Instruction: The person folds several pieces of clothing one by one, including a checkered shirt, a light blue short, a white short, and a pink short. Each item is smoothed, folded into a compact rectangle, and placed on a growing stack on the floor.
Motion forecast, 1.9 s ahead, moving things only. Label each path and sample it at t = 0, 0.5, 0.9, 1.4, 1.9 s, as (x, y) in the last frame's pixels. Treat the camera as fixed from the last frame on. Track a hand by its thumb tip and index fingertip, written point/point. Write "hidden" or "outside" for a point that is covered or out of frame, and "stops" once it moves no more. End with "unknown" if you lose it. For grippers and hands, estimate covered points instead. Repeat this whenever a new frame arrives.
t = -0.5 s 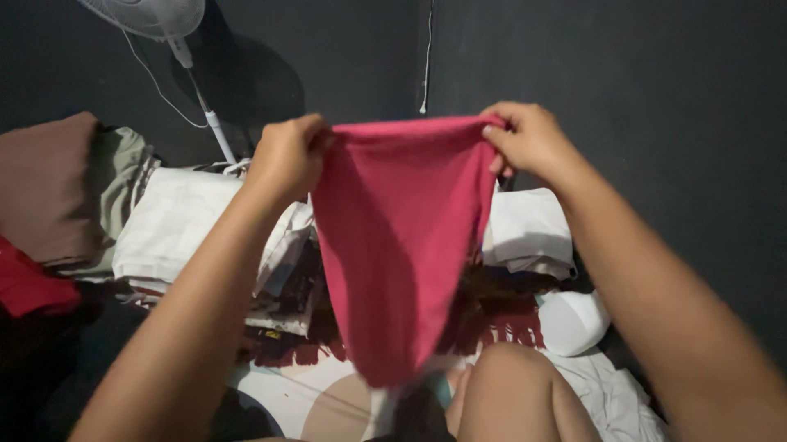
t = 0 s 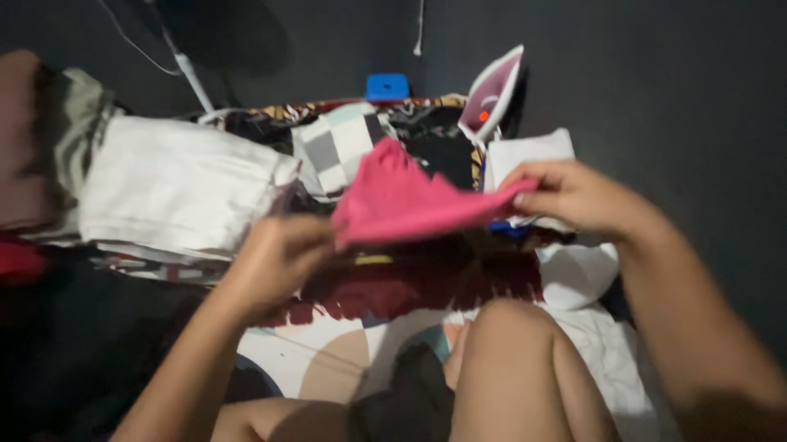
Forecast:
pink shorts: (406, 200) (411, 253) (409, 246) (405, 255) (402, 264)
left hand: (332, 250)/(338, 232) (353, 232)/(349, 225) (379, 259)/(346, 225) (370, 276)/(359, 274) (374, 267)/(362, 269)
right hand: (514, 202)/(498, 197) (478, 219)/(472, 220) (448, 251)/(455, 219) (436, 264)/(462, 230) (426, 275)/(449, 249)

